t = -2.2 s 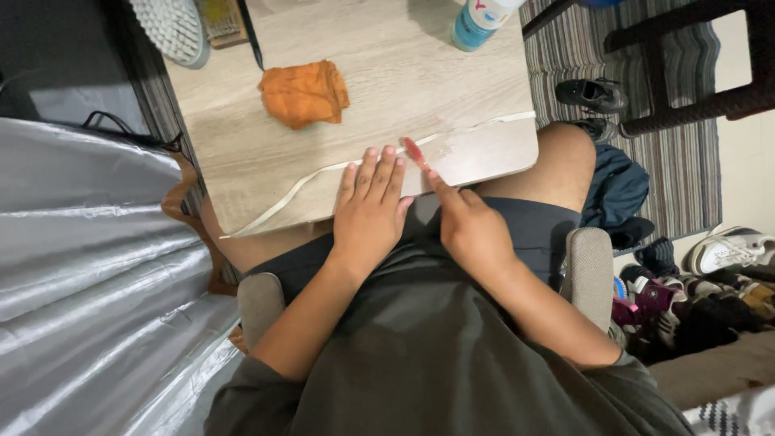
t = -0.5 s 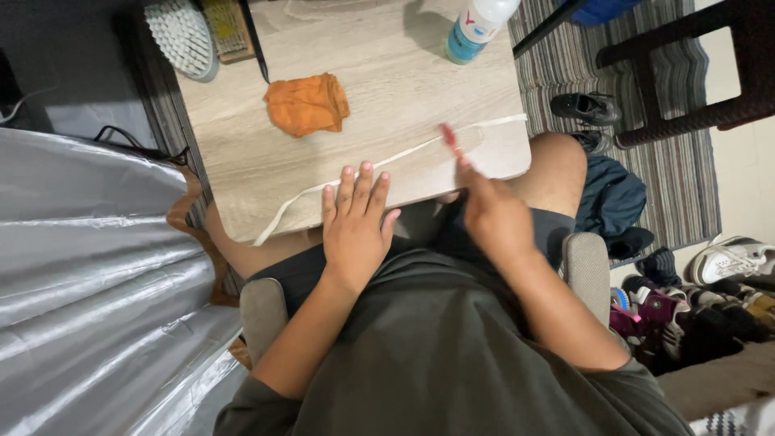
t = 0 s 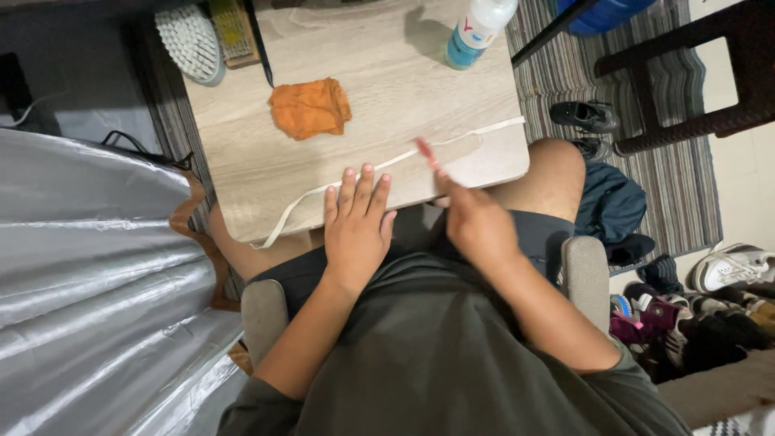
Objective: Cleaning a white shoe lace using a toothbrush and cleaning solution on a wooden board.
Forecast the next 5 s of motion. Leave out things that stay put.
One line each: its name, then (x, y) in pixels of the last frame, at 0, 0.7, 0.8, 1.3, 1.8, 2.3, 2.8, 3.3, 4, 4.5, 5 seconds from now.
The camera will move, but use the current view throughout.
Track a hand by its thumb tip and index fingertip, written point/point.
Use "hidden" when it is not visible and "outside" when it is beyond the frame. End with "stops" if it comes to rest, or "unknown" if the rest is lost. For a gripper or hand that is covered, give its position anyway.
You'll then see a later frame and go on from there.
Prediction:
red toothbrush: (434, 165) (453, 154) (450, 156) (383, 192) (403, 176) (445, 154) (448, 157) (416, 177) (449, 153) (427, 159) (411, 169)
left hand: (395, 212)/(389, 175) (391, 219)/(365, 169) (389, 219)/(368, 173) (375, 215)/(352, 177) (374, 214)/(352, 177) (359, 201)/(356, 177) (358, 198)/(356, 176) stops
right hand: (451, 203)/(439, 181) (472, 192)/(462, 167) (464, 192)/(459, 168) (410, 230)/(394, 202) (435, 211)/(423, 184) (466, 196)/(455, 170) (466, 190)/(461, 165) (430, 207)/(427, 196) (463, 182)/(460, 168) (446, 188)/(440, 175) (426, 203)/(421, 191)

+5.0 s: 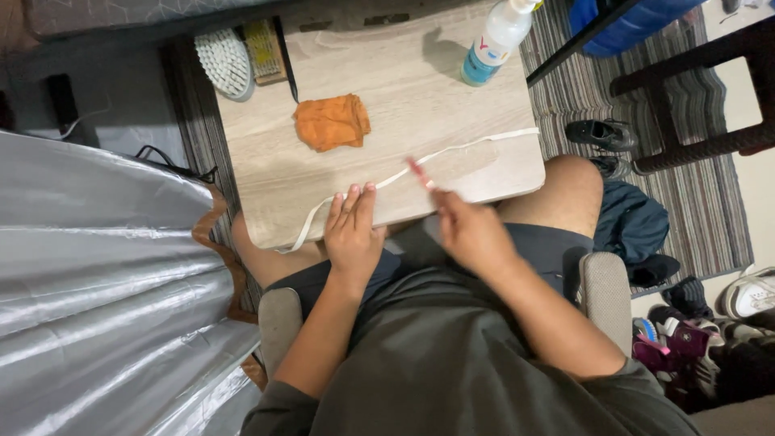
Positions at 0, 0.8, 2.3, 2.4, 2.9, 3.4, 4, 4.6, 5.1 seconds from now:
red toothbrush: (427, 182) (476, 158) (406, 198) (438, 179) (425, 188) (408, 196) (466, 166) stops
white shoelace: (397, 176) (398, 176) (398, 177) (397, 176) (398, 177) (396, 177) (374, 177) (378, 174) (381, 173)
left hand: (375, 205)/(372, 188) (375, 204)/(371, 188) (378, 205)/(371, 188) (378, 205)/(371, 186) (376, 205)/(371, 187) (376, 211)/(369, 187) (324, 235)/(295, 197) (404, 223)/(388, 188) (404, 223)/(382, 184)
right hand: (442, 214)/(437, 202) (489, 185)/(487, 171) (424, 234)/(424, 222) (451, 213)/(448, 196) (441, 218)/(438, 201) (427, 226)/(422, 209) (478, 193)/(478, 177) stops

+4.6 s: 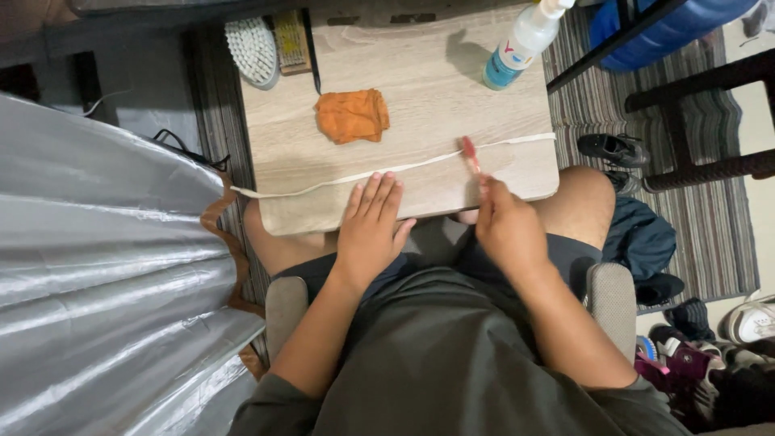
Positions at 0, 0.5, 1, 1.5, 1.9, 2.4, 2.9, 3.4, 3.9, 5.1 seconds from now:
red toothbrush: (476, 167) (477, 166) (448, 177) (433, 180) (422, 182) (450, 166) (468, 163) (472, 163) (458, 166) (467, 160)
left hand: (414, 220)/(402, 184) (415, 220)/(397, 179) (415, 223)/(395, 181) (406, 224)/(386, 181) stops
right hand: (483, 197)/(486, 182) (489, 198)/(486, 180) (464, 211)/(459, 188) (448, 217)/(447, 193) (440, 218)/(436, 196) (461, 201)/(461, 185) (467, 213)/(477, 180) (481, 188)/(485, 176) (470, 198)/(471, 178) (473, 198)/(478, 173)

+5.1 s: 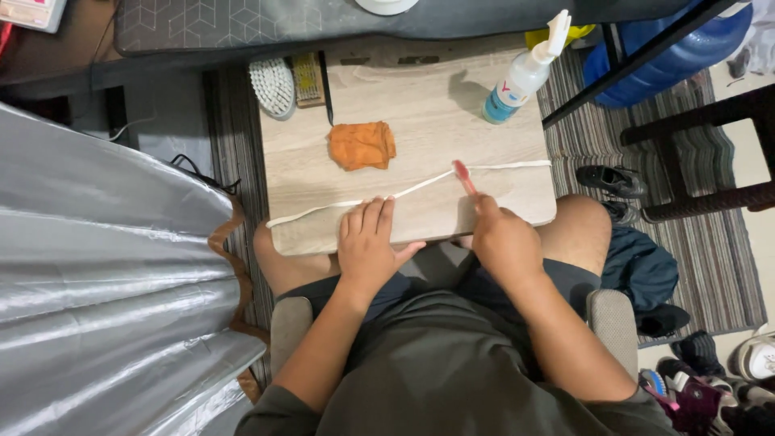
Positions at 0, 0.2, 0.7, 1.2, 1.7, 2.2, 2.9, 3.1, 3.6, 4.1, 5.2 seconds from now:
red toothbrush: (469, 187) (421, 204) (440, 200) (476, 187) (469, 190) (465, 196) (493, 179) (447, 196) (448, 195) (470, 190) (520, 182)
left hand: (424, 244)/(393, 201) (415, 246)/(391, 201) (422, 244)/(391, 200) (429, 244)/(399, 199) (431, 245)/(399, 199) (429, 243)/(398, 197) (430, 245)/(398, 197) (428, 244)/(398, 198) (426, 247)/(397, 199) (428, 248)/(412, 206) (372, 251)/(349, 213)
right hand: (475, 222)/(479, 199) (439, 242)/(434, 218) (454, 237)/(451, 214) (485, 219)/(487, 200) (475, 220)/(477, 200) (474, 229)/(474, 211) (501, 203)/(502, 195) (461, 227)/(456, 210) (455, 223)/(456, 208) (480, 220)/(479, 204) (527, 211)/(529, 197)

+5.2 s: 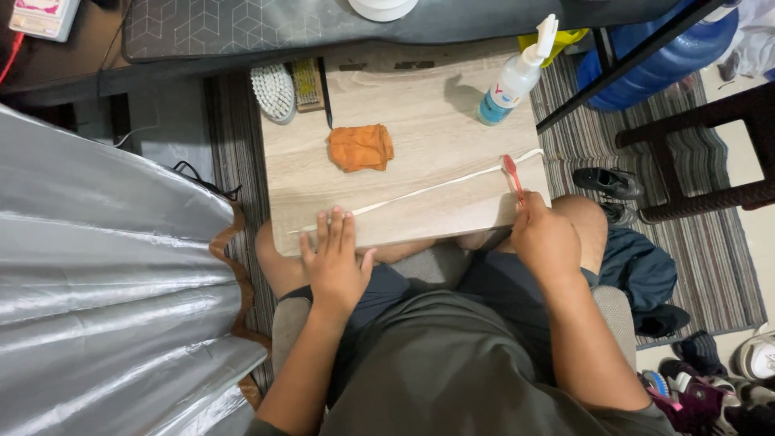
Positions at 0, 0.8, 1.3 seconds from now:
red toothbrush: (516, 183) (435, 210) (466, 197)
right hand: (523, 211)/(525, 198) (448, 242)/(447, 226) (478, 229)/(482, 216)

